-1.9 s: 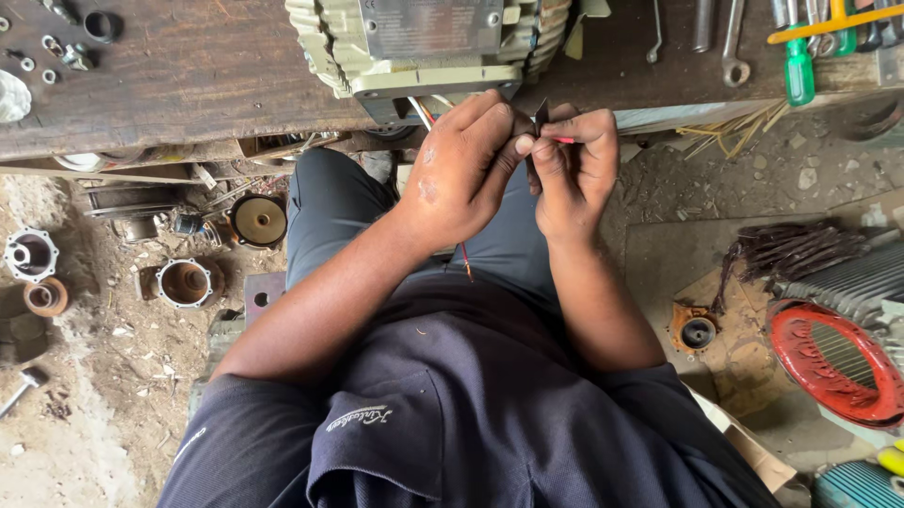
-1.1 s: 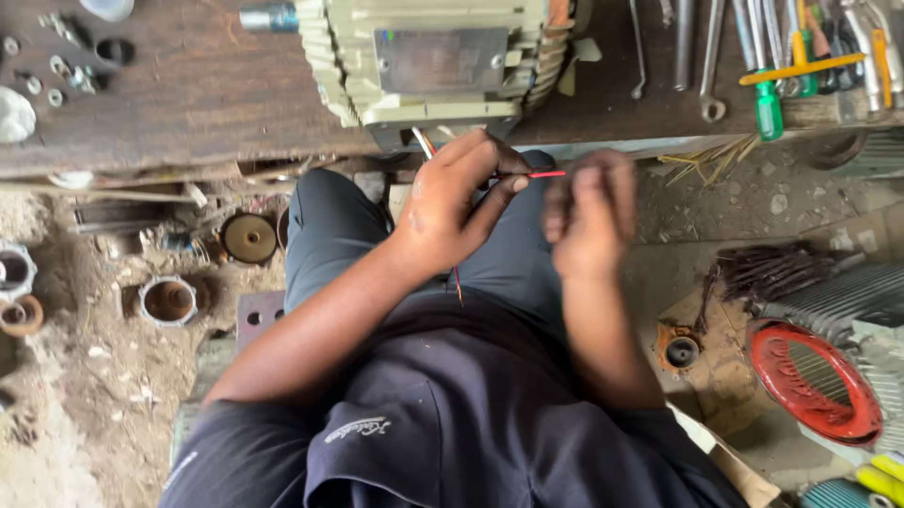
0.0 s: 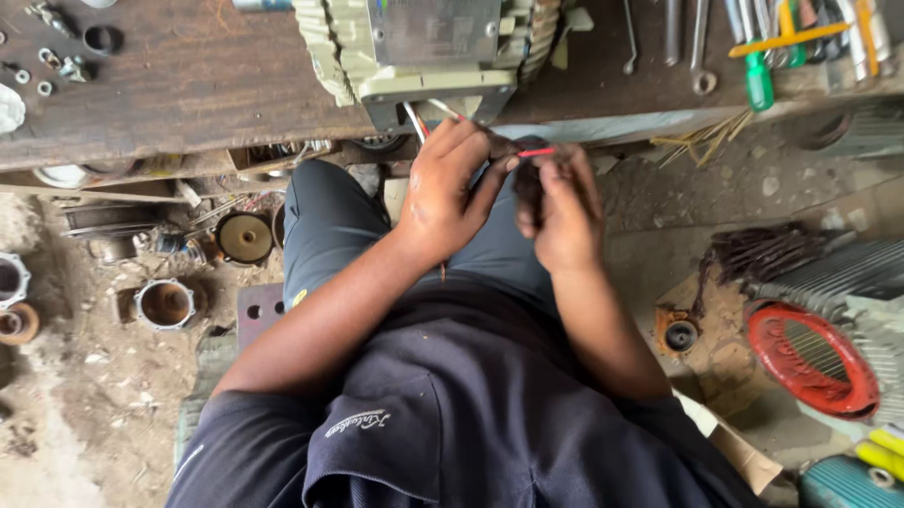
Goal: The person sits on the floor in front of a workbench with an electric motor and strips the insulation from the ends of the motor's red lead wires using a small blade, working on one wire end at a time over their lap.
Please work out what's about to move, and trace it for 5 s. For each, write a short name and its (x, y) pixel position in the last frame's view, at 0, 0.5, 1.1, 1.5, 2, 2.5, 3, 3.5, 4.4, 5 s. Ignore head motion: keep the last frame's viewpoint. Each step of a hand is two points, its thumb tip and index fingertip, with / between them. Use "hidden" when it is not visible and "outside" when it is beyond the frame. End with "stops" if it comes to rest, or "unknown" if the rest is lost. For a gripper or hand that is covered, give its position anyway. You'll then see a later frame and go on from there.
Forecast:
small flat metal blade: (537, 166) (536, 166) (521, 184) (528, 188) (558, 241) (545, 172) (531, 187) (555, 223) (566, 192) (530, 166)
left hand: (508, 164)/(503, 155) (508, 178)/(504, 167) (509, 174)/(504, 163) (511, 175)/(505, 164) (518, 164)/(506, 156) (521, 168)/(514, 156) (520, 180)/(515, 161) (511, 195)/(514, 176) (502, 200)/(511, 179) (505, 154)/(494, 145)
right hand: (567, 179)/(559, 176) (560, 166)/(560, 166) (544, 172)/(537, 156) (543, 167)/(540, 154) (567, 207)/(579, 176) (543, 178)/(560, 169) (527, 197)/(539, 173) (541, 186)/(548, 158) (546, 185)/(545, 163) (520, 169)/(536, 149)

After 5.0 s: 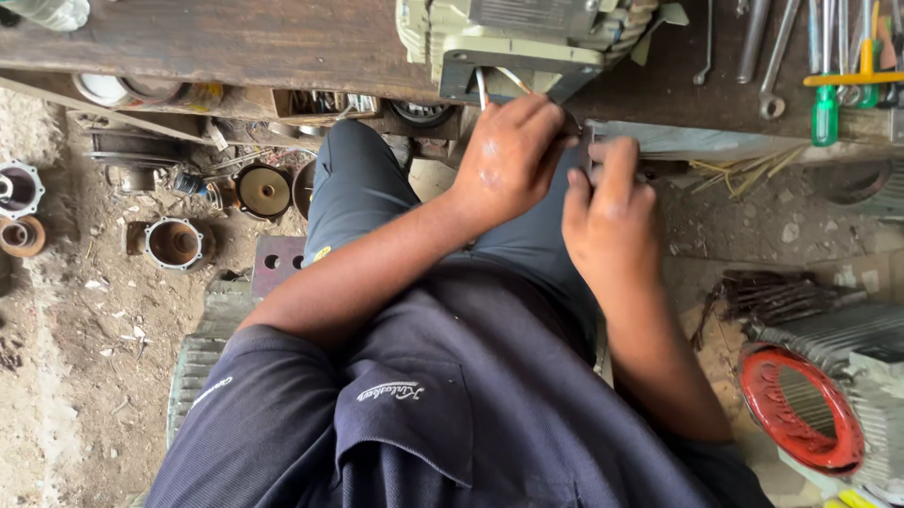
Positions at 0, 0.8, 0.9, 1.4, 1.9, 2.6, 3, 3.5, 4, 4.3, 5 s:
small flat metal blade: (589, 158) (580, 156) (581, 153) (579, 158) (581, 159) (584, 146) (585, 157) (592, 149) (581, 154) (573, 158) (561, 145)
red motor lead wire: (572, 133) (570, 121) (571, 125) (577, 127) (584, 132) (572, 141) (584, 147) (586, 147) (583, 141) (570, 146) (559, 148)
red motor lead wire with bare copper tip: hidden (495, 208) (493, 214) (494, 219) (507, 223) (502, 226) (505, 225) (508, 228) (513, 226) (501, 233) (497, 235)
left hand: (565, 142)/(557, 130) (559, 126)/(557, 128) (560, 129)/(559, 129) (570, 131)/(563, 130) (578, 140)/(569, 133) (575, 152)/(571, 140) (573, 152)/(574, 141) (583, 152)/(579, 145) (571, 147)/(569, 137) (565, 151)/(564, 143) (562, 153)/(565, 141)
right hand: (578, 160)/(599, 141) (593, 155)/(608, 128) (592, 149)/(605, 121) (590, 148)/(599, 135) (595, 156)/(601, 145) (595, 144)/(597, 145) (612, 148)/(608, 144) (605, 162)/(611, 170) (637, 184)/(643, 179) (582, 151)/(581, 160) (584, 159)/(577, 165)

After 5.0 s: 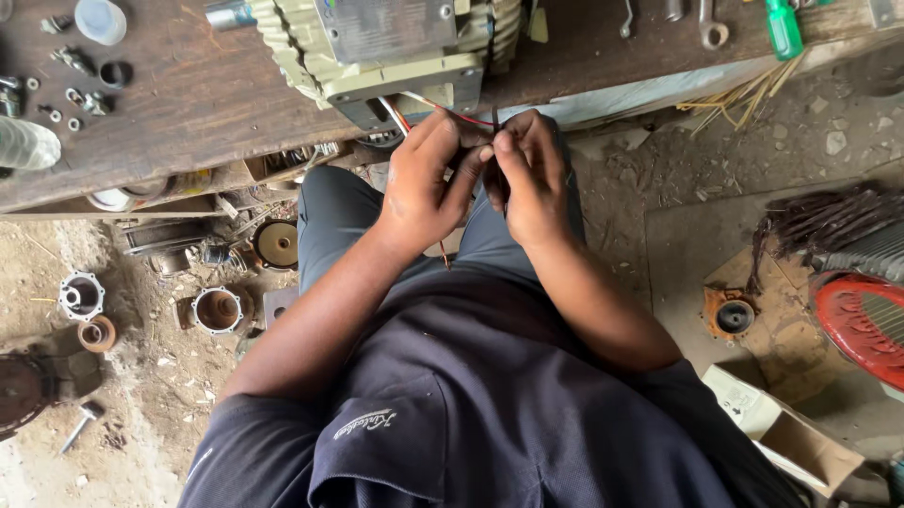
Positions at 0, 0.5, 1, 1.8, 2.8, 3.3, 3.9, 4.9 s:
small flat metal blade: (496, 141) (505, 157) (512, 157) (523, 157) hidden hidden hidden hidden
red motor lead wire: (487, 147) (498, 143) (486, 147) (510, 156) (443, 143) (463, 159) (475, 159) (462, 147)
red motor lead wire with bare copper tip: (442, 250) (432, 258) (433, 255) (437, 259) (341, 223) hidden hidden (409, 259)
left hand: (484, 153)/(481, 142) (491, 153)/(481, 150) (478, 156)/(468, 153) (487, 167)/(477, 160) (451, 153)/(442, 151) (467, 166)/(457, 161) (464, 170)/(452, 164) (444, 153)/(437, 148)
right hand: (521, 149)/(520, 156) (526, 137)/(528, 155) (569, 142)/(570, 153) (551, 137)/(551, 156) (799, 62)/(759, 91) (496, 150)/(498, 165) (727, 74)/(715, 83) (682, 101)/(676, 107)

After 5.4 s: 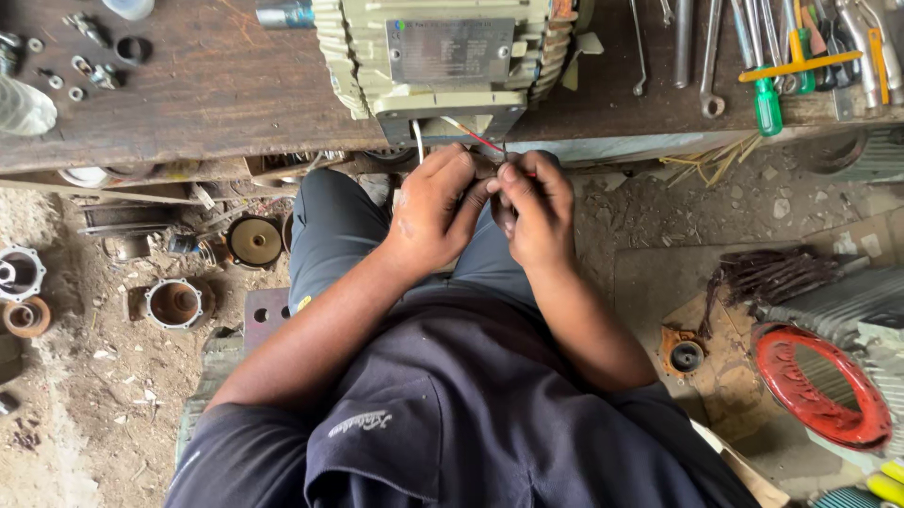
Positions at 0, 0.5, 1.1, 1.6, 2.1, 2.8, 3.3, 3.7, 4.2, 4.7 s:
small flat metal blade: (506, 169) (515, 182) (525, 196) (518, 196) (511, 197) (523, 185) (523, 184) (520, 182) (542, 177) (536, 213)
red motor lead wire: (494, 179) (506, 182) (514, 192) (481, 187) (494, 200) (502, 200) (501, 199) (500, 197) (525, 192) (497, 189)
left hand: (492, 186)/(484, 182) (490, 189)/(471, 187) (501, 205)/(487, 200) (471, 182)/(464, 176) (493, 212)/(481, 198) (492, 214)/(494, 190) (492, 210)/(497, 193) (487, 207)/(495, 198) (496, 205)/(496, 188) (491, 198)/(478, 196)
right hand: (518, 178)/(516, 196) (586, 186)/(587, 194) (543, 188)/(547, 208) (761, 149)/(742, 175) (514, 192)/(524, 214) (521, 192)/(526, 210) (523, 189)/(529, 201) (524, 188)/(530, 202) (594, 171)/(585, 187) (539, 209)/(543, 219)

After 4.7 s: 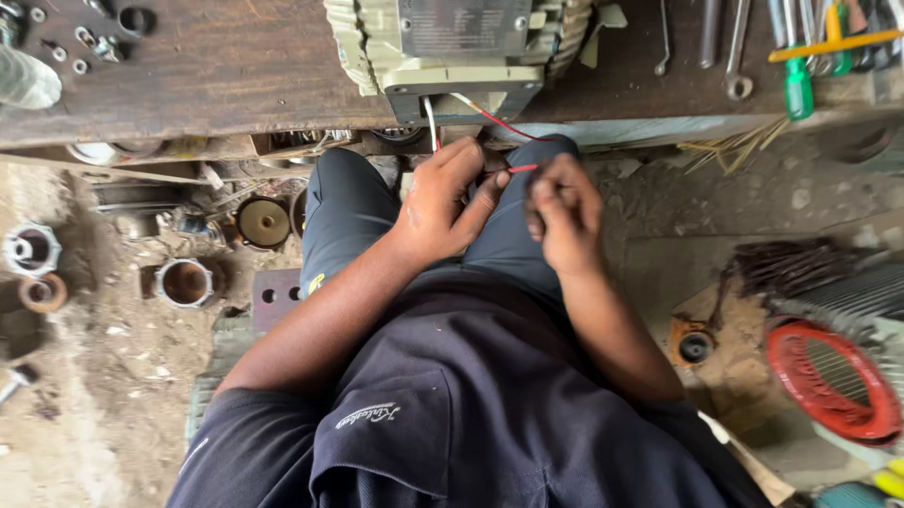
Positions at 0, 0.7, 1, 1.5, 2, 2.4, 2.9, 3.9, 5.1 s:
small flat metal blade: (548, 198) (582, 188) (598, 184) (526, 176) (555, 179) (561, 194) (570, 216) (626, 196) (564, 242)
red motor lead wire: (508, 171) (493, 160) (506, 166) (506, 170) (539, 178) (520, 184) (530, 208) (554, 192) (550, 210)
red motor lead wire with bare copper tip: hidden hidden hidden hidden hidden (430, 274) (433, 274) hidden (439, 252)
left hand: (501, 180)/(489, 179) (494, 176)/(486, 171) (497, 177)/(485, 174) (500, 181)/(495, 170) (516, 195)/(506, 178) (494, 185)/(489, 175) (512, 218)/(513, 201) (542, 194)/(548, 169) (527, 199)/(531, 184)
right hand: (551, 193)/(555, 204) (702, 143)/(687, 166) (613, 186)/(613, 200) (538, 171)/(537, 187) (577, 177)/(575, 197) (742, 153)/(717, 156) (542, 215)/(557, 207) (616, 201)/(623, 172) (595, 216)/(639, 172)

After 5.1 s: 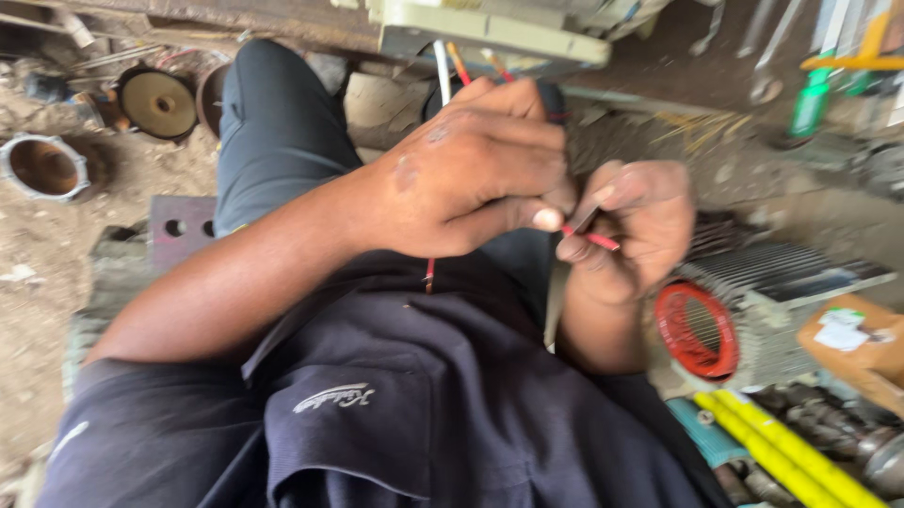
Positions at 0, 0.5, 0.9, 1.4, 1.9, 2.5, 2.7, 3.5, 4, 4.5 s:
small flat metal blade: (568, 261) hidden hidden hidden (561, 232) (512, 262) (554, 228) (554, 186) (716, 290) (526, 165)
red motor lead wire: (568, 230) (575, 208) (577, 210) (582, 200) (597, 164) (558, 194) (529, 213) (561, 184) (521, 115) (525, 186)
red motor lead wire with bare copper tip: (431, 267) (453, 261) (453, 253) (457, 247) (440, 259) (406, 265) (390, 261) (414, 274) (404, 268) (394, 262)
left hand: (551, 223)/(558, 203) (556, 207)/(555, 188) (563, 210)/(559, 195) (569, 199)/(558, 178) (575, 177)/(581, 153) (543, 192)/(544, 167) (521, 208)/(519, 189) (537, 208)/(550, 189) (534, 158)/(529, 146) (512, 193)/(518, 178)
right hand: (611, 242)/(671, 202) (693, 219)/(728, 186) (622, 188)/(659, 162) (566, 208)/(592, 171) (642, 164)/(617, 161) (535, 248)/(523, 218) (554, 222)/(558, 187) (566, 190)/(575, 158) (807, 232)/(789, 216) (514, 219)/(547, 125)

